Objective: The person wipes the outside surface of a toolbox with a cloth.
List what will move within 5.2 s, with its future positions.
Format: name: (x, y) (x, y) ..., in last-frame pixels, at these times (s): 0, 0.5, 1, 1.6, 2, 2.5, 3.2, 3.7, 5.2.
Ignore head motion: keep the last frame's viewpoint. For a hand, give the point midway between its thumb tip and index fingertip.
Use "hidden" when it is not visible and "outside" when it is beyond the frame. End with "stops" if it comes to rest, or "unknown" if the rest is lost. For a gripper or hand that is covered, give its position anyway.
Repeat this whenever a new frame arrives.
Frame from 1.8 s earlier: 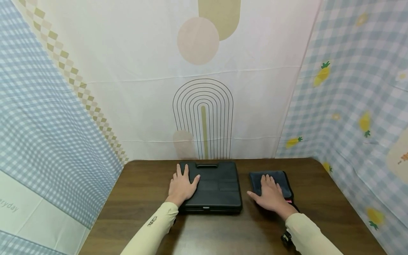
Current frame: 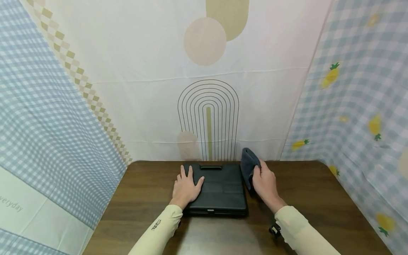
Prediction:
dark blue-gray folded cloth: (251, 167) (234, 160) (225, 172) (226, 171) (226, 170) (227, 168) (227, 168) (229, 168) (240, 173)
right hand: (257, 160) (235, 155) (215, 172) (215, 171) (217, 165) (219, 163) (220, 162) (224, 160) (242, 170)

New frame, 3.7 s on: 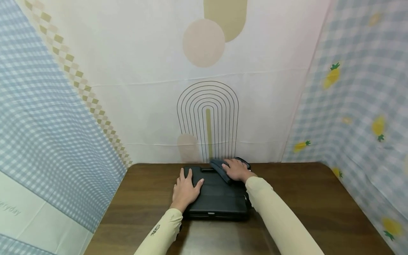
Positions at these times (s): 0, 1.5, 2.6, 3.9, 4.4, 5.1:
dark blue-gray folded cloth: (229, 170) (241, 175) (247, 206) (228, 198) (228, 197) (227, 180)
right hand: (225, 162) (243, 172) (245, 204) (216, 209) (214, 205) (215, 179)

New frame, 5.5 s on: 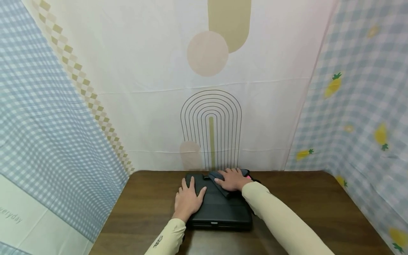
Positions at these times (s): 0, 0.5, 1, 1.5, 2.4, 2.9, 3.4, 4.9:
dark blue-gray folded cloth: (229, 181) (229, 179) (230, 179) (236, 177) (236, 176) (239, 181) (244, 194) (250, 214)
right hand: (218, 175) (219, 173) (220, 172) (230, 169) (233, 167) (238, 172) (243, 186) (237, 213)

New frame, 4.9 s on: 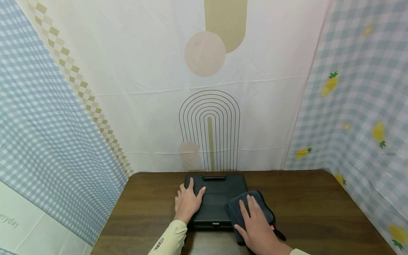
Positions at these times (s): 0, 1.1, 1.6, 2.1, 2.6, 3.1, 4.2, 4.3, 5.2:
dark blue-gray folded cloth: (250, 214) (235, 210) (233, 207) (232, 193) (232, 181) (232, 181) (237, 179) (238, 180) (247, 190)
right hand: (237, 213) (218, 212) (217, 202) unknown

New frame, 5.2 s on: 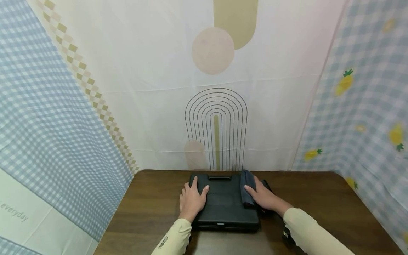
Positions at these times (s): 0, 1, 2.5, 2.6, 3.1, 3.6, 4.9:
dark blue-gray folded cloth: (252, 190) (264, 225) (240, 215) (240, 215) (239, 209) (240, 184) (243, 181)
right hand: (250, 180) (256, 216) (223, 218) (222, 217) (222, 202) (227, 175) (241, 169)

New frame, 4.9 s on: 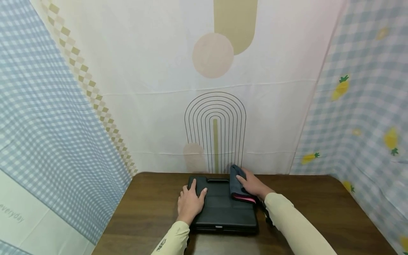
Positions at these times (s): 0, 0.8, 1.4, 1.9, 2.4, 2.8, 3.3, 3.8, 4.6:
dark blue-gray folded cloth: (242, 183) (252, 204) (259, 225) (254, 208) (241, 208) (227, 210) (222, 208) (223, 205) (162, 206)
left hand: (202, 184) (202, 184) (202, 184) (202, 183) (215, 189) (231, 195) (232, 195) (228, 193) (161, 195)
right hand: (239, 172) (250, 192) (255, 210) (252, 192) (239, 192) (227, 194) (222, 196) (217, 197) (247, 183)

